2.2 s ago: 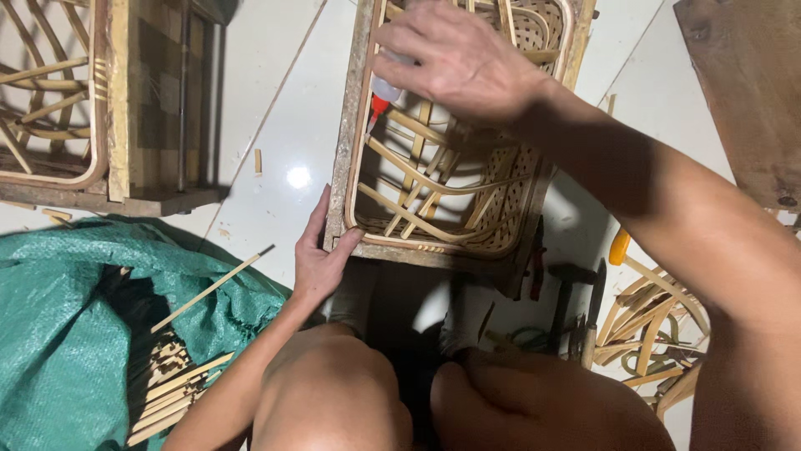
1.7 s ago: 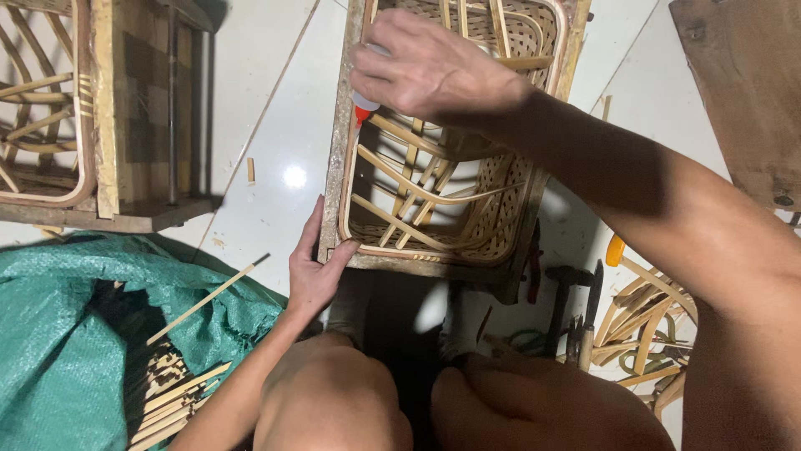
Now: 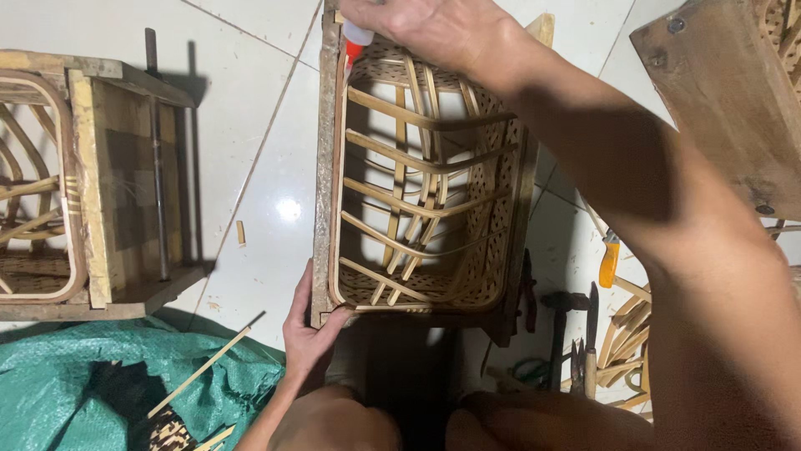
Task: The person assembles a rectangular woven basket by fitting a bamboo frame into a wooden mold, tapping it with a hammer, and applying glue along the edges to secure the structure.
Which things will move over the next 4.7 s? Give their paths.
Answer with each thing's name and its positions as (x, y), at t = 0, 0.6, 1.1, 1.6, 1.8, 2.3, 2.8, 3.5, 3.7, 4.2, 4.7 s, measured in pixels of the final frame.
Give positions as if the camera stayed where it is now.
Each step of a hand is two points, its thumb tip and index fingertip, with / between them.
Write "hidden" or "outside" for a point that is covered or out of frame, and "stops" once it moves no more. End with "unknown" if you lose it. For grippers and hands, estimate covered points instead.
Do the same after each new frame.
small glue bottle with red nozzle: hidden hidden (446, 33) (443, 30) (434, 31) (461, 11) (474, 40) (519, 37) (545, 43) (547, 44) (547, 179)
left hand: (348, 309)/(310, 265) (347, 312)/(309, 266) (345, 311)/(309, 265) (344, 311)/(307, 265) (345, 311)/(307, 266) (345, 309)/(308, 264) (343, 307)/(308, 262) (339, 307)/(303, 264) (338, 308)/(303, 264) (336, 307)/(302, 265) (332, 304)/(307, 266)

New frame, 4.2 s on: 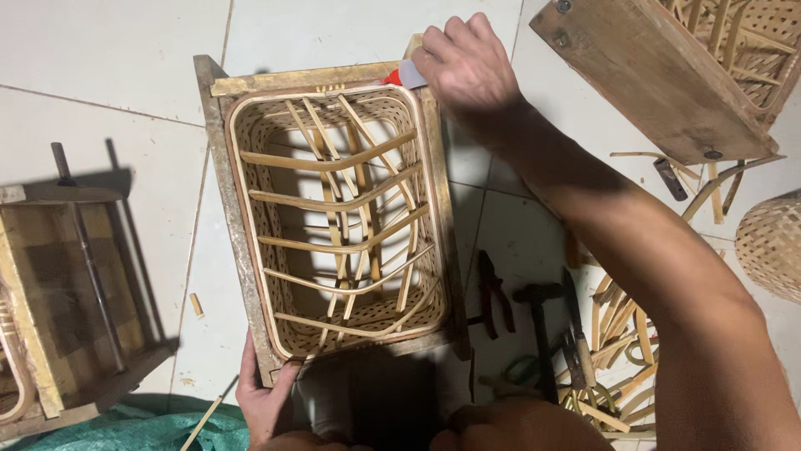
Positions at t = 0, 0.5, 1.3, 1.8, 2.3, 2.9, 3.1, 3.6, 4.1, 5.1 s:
small glue bottle with red nozzle: (412, 74) (455, 197) (442, 183) (440, 163) (447, 230) (449, 235) (436, 202) (454, 254) (449, 280) (470, 335)
right hand: (439, 71)/(434, 63) (455, 206)/(447, 206) (438, 185)/(441, 198) (439, 164)/(440, 180) (445, 234)/(445, 243) (447, 243)/(447, 252) (437, 205)/(439, 216) (448, 258)/(450, 269) (449, 285)/(451, 298) (466, 342)/(473, 350)

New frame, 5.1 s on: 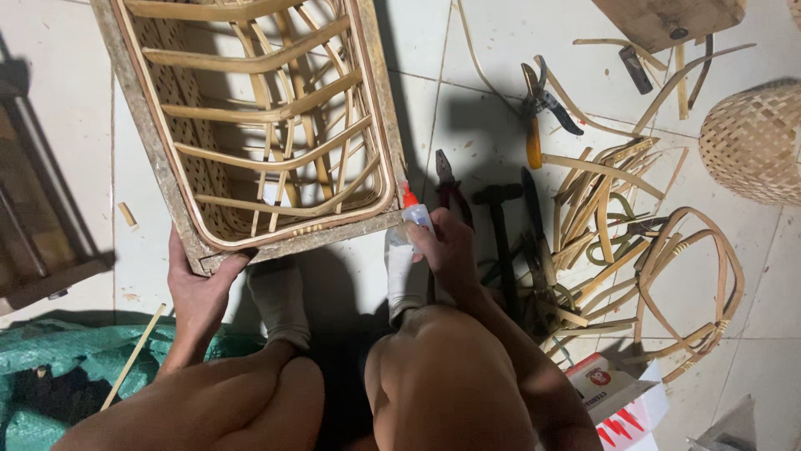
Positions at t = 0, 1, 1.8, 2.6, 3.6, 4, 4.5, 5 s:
small glue bottle with red nozzle: (417, 219) (426, 230) (411, 207) (380, 215) (340, 220) (317, 228) (310, 233) (286, 211)
left hand: (243, 259)/(187, 216) (253, 275)/(191, 233) (240, 277)/(211, 256) (223, 422)/(240, 376) (238, 294)/(194, 257) (247, 276)/(192, 236) (246, 275)/(190, 237) (235, 270)/(193, 233)
right hand: (412, 226)/(420, 236) (428, 246)/(430, 212) (422, 223)/(412, 192) (397, 235)/(380, 201) (362, 233)/(339, 207) (340, 244)/(315, 212) (324, 244)/(308, 219) (305, 222)/(270, 198)

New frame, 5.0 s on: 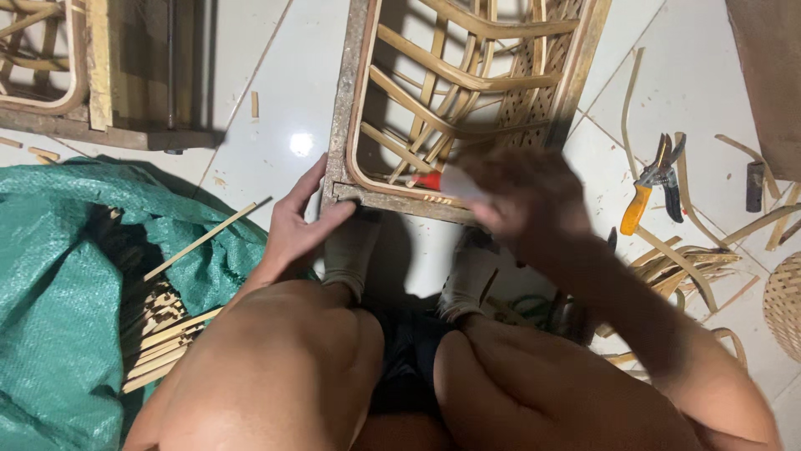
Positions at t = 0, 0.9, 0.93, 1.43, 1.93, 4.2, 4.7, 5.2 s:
small glue bottle with red nozzle: (458, 185) (354, 99) (355, 100) (379, 30) (370, 28) hidden outside outside
left hand: (350, 210)/(325, 156) (351, 181)/(318, 138) (351, 182)/(319, 139) (344, 180)/(322, 143) (346, 179)/(325, 143) (350, 184)/(328, 141) (351, 183)/(328, 140) (346, 177)/(326, 135)
right hand: (464, 202)/(456, 168) (369, 86)/(350, 67) (368, 86)/(349, 67) (392, 3)/outside (379, 6)/outside unknown

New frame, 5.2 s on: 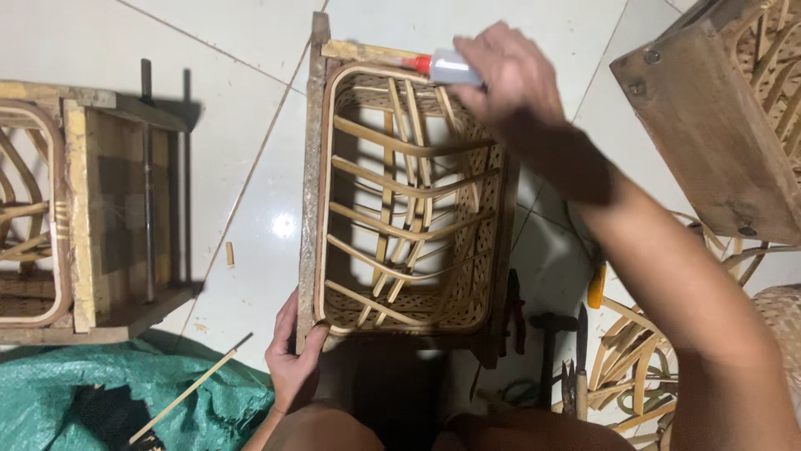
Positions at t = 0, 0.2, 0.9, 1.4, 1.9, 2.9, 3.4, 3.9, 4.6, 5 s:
small glue bottle with red nozzle: (449, 69) (431, 78) (476, 77) (499, 75) (531, 78) (556, 91) (512, 199) (508, 192) (503, 255) (503, 320)
left hand: (322, 328)/(298, 293) (319, 325)/(298, 292) (319, 326)/(297, 292) (316, 324)/(294, 291) (313, 323)/(288, 289) (310, 320)/(286, 289) (308, 316)/(292, 289) (309, 315)/(293, 287) (314, 318)/(293, 288) (315, 322)/(297, 288)
right hand: (453, 76)/(457, 43) (440, 90)/(443, 58) (486, 92)/(488, 62) (512, 88)/(513, 61) (539, 90)/(545, 64) (571, 103)/(570, 87) (518, 206)/(505, 207) (509, 196)/(500, 208) (502, 260)/(497, 272) (501, 323)/(499, 331)

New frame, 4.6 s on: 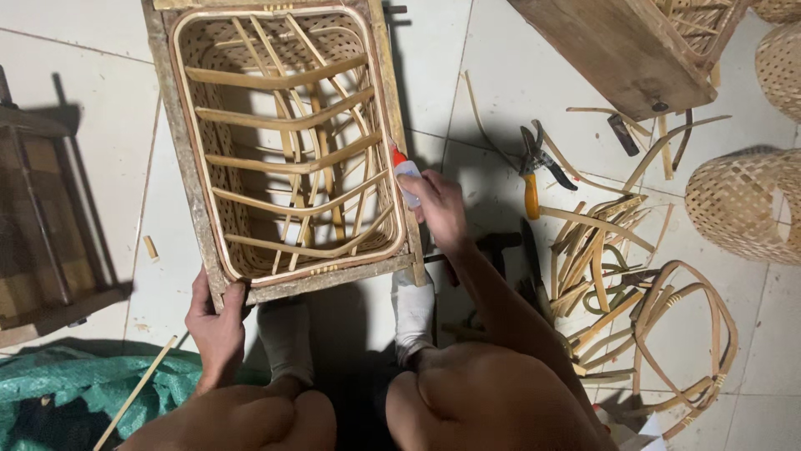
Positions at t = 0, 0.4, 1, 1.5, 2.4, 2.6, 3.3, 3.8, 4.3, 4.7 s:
small glue bottle with red nozzle: (408, 178) (427, 243) (454, 252) (423, 261) (425, 259) (424, 257) (403, 256) (379, 258) (352, 267) (333, 269)
left hand: (239, 283)/(214, 260) (239, 286)/(216, 259) (264, 302)/(216, 262) stops
right hand: (406, 182)/(408, 197) (424, 245)/(426, 255) (443, 269)/(454, 246) (424, 267)/(427, 275) (428, 279)/(429, 244) (436, 276)/(426, 244) (424, 274)/(405, 244) (399, 275)/(379, 247) (374, 280)/(351, 253) (358, 283)/(330, 256)

